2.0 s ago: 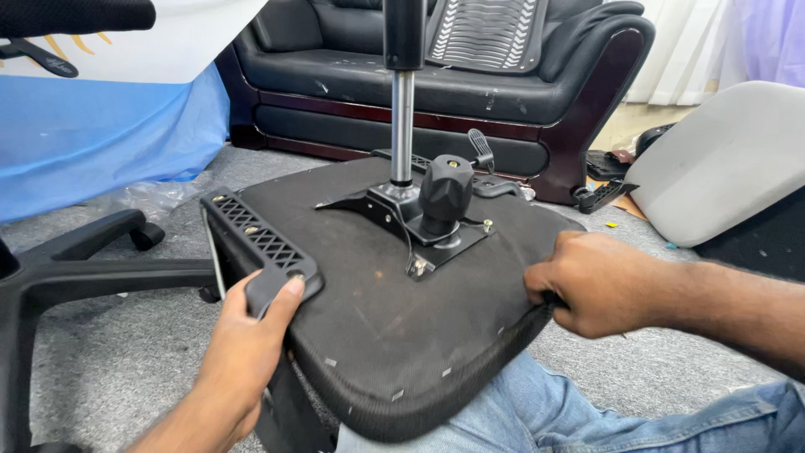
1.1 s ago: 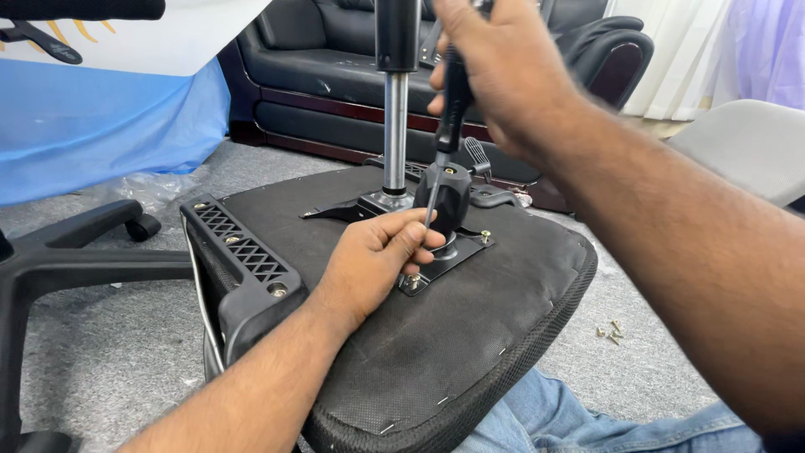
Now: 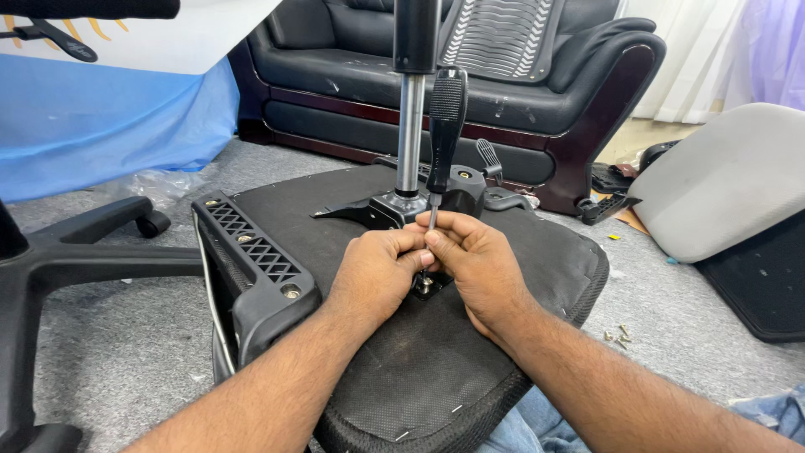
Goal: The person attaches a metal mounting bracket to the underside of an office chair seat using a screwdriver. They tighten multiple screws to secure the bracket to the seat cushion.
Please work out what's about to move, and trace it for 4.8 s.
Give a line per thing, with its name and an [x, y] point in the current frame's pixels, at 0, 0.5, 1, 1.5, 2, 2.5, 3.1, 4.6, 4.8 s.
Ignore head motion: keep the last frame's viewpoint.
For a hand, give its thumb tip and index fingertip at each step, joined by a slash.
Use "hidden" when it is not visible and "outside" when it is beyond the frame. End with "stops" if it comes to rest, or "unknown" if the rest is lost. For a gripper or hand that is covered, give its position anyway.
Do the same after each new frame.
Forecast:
left hand: [431, 254]/[436, 251] [433, 256]/[438, 249] [436, 266]/[426, 273] [431, 261]/[431, 266] [441, 271]/[429, 267] [432, 258]/[432, 260] [430, 259]/[425, 269] [437, 264]/[429, 268] [436, 262]/[431, 267]
right hand: [431, 235]/[419, 221] [432, 236]/[419, 223] [429, 238]/[418, 234] [431, 239]/[424, 233] [431, 238]/[425, 236] [434, 236]/[417, 238] [432, 234]/[420, 232] [432, 239]/[430, 240] [433, 239]/[419, 237]

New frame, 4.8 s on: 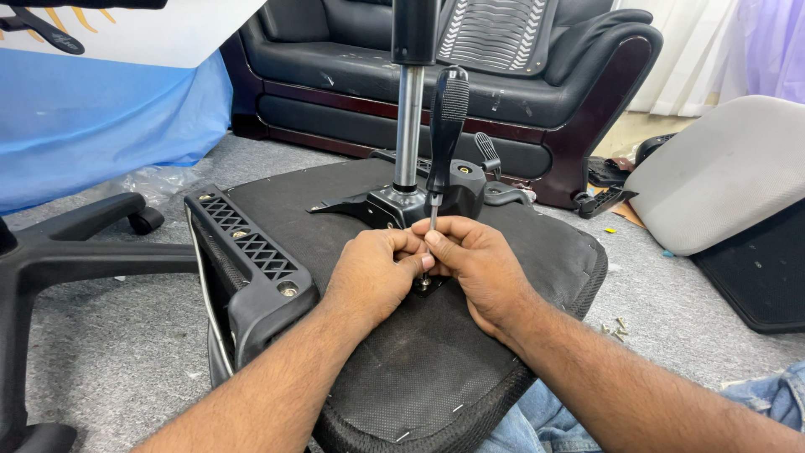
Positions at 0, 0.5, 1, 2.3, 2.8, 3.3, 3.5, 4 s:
black-handled screwdriver: [441, 164] [439, 162] [431, 162] [434, 167] [426, 168] [420, 166] [429, 164] [426, 172]
left hand: [431, 257]/[427, 262] [433, 262]/[423, 263] [431, 260]/[426, 261] [428, 265]/[421, 268] [430, 266]/[416, 275] [428, 265]/[422, 272] [428, 262]/[422, 261] [432, 264]/[418, 266]

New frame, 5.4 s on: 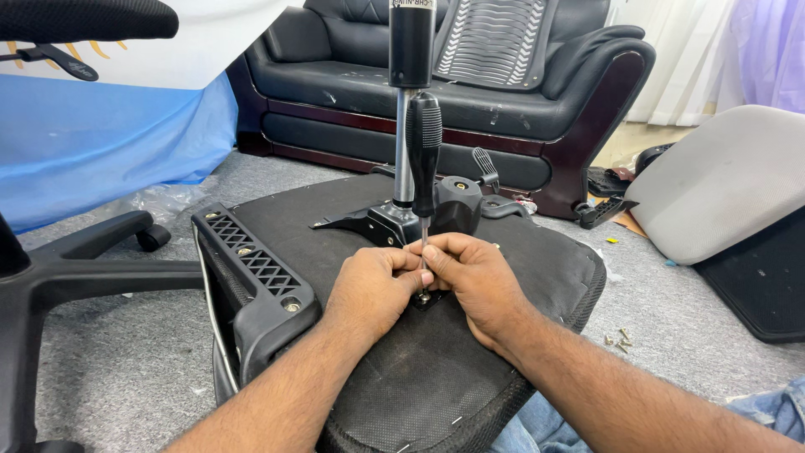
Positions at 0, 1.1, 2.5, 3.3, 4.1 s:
black-handled screwdriver: [424, 186] [437, 186] [423, 188] [432, 186] [444, 190]

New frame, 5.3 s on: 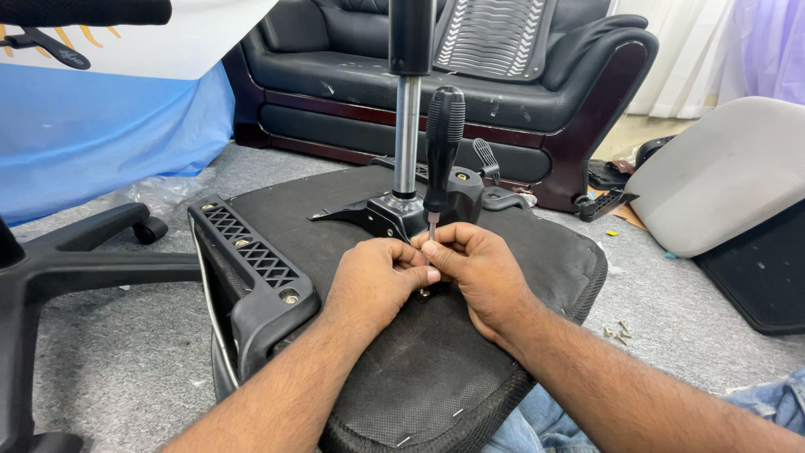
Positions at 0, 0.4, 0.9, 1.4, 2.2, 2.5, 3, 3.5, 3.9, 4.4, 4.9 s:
left hand: [434, 276]/[424, 277] [435, 273]/[423, 279] [439, 278]/[425, 280] [436, 269]/[420, 276] [436, 265]/[427, 273] [435, 266]/[425, 274] [437, 262]/[432, 263] [433, 258]/[431, 263] [442, 258]/[440, 261] [444, 255]/[448, 266] [440, 255]/[446, 269]
right hand: [429, 242]/[421, 244] [426, 247]/[420, 244] [430, 242]/[421, 244] [426, 247]/[428, 248] [436, 180]/[450, 66] [427, 181]/[441, 70] [437, 190]/[451, 74] [430, 187]/[437, 74] [440, 188]/[457, 76] [445, 187]/[445, 76] [439, 184]/[443, 68]

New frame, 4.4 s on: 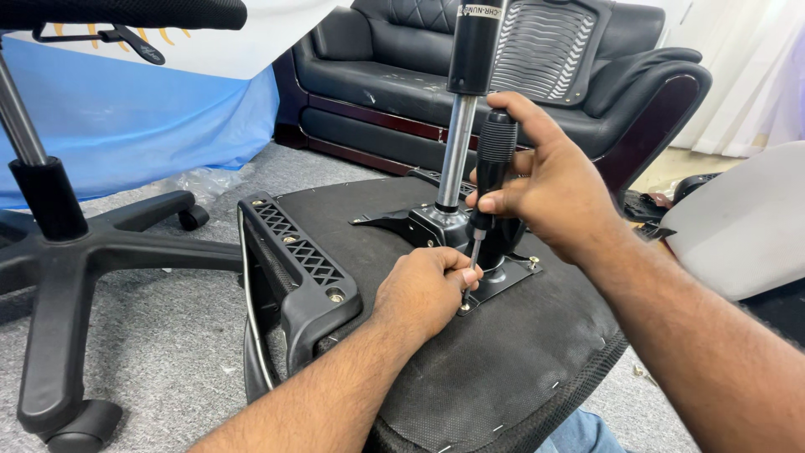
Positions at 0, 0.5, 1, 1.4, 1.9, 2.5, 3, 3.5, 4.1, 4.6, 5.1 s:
black office chair seat with gas lift: [439, 284] [439, 284] [439, 284] [439, 284] [439, 284] [439, 284] [439, 284] [439, 284] [427, 281] [432, 284] [464, 293]
black-handled screwdriver: [485, 199] [484, 197] [483, 197] [477, 196] [476, 196] [478, 196] [471, 195] [509, 190] [525, 234] [519, 245] [555, 251]
left hand: [475, 268]/[476, 279] [470, 267]/[474, 282] [468, 269]/[472, 283] [463, 268]/[470, 286] [461, 268]/[468, 287] [460, 267]/[468, 288] [457, 267]/[466, 284] [461, 270]/[459, 271] [449, 282]/[416, 280] [443, 300]/[439, 299] [465, 294]/[460, 293]
right hand: [483, 201]/[493, 95] [478, 198]/[492, 88] [476, 193]/[493, 90] [467, 200]/[489, 90] [461, 193]/[482, 94] [473, 196]/[487, 90] [451, 190]/[475, 91] [501, 169]/[554, 84] [525, 269]/[519, 249] [526, 270]/[507, 240] [562, 287]/[549, 271]

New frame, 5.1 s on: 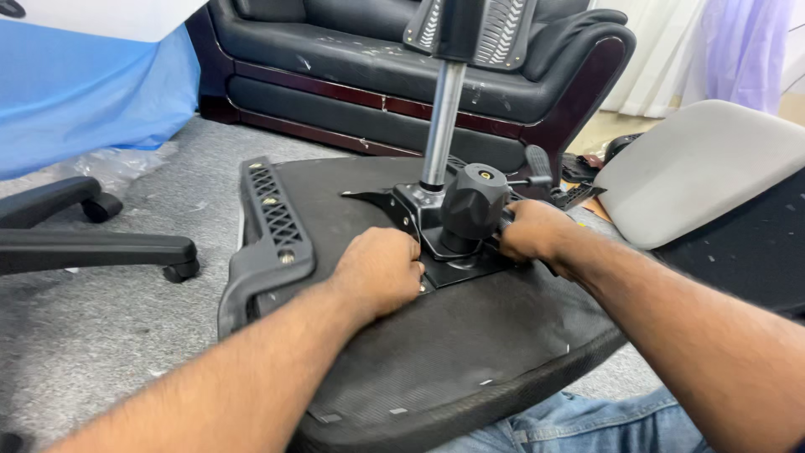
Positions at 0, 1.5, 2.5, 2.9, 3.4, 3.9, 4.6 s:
black-handled screwdriver: [506, 219] [550, 158] [553, 174] [548, 178] [558, 178] [549, 179] [560, 181]
left hand: [419, 268]/[414, 267] [531, 249]/[522, 252] [518, 256]/[518, 267] [523, 258]/[513, 259] [527, 270]/[516, 273] [519, 264]/[516, 269] [519, 268]/[518, 276]
right hand: [512, 253]/[500, 239] [534, 128]/[539, 102] [539, 214]/[522, 197] [524, 232]/[513, 229] [526, 234]/[523, 235] [531, 238]/[518, 236] [532, 238]/[512, 237]

